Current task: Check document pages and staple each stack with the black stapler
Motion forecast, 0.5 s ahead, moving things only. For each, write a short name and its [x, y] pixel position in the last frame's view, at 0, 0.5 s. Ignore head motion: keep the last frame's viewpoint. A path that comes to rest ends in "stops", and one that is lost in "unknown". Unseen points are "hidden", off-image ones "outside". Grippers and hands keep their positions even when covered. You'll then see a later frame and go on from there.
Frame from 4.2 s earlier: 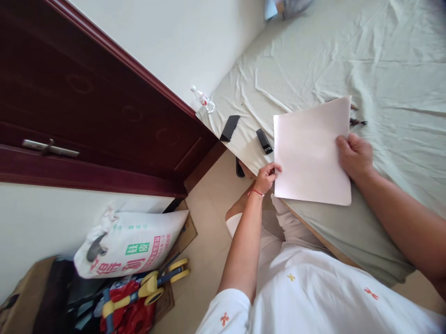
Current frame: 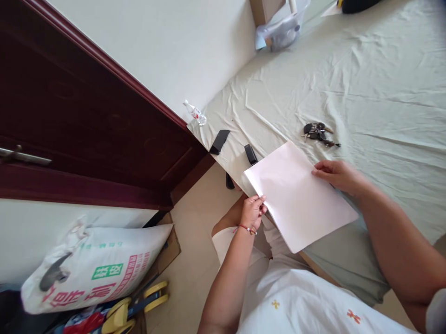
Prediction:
stack of white paper sheets: [297, 195] [311, 199]

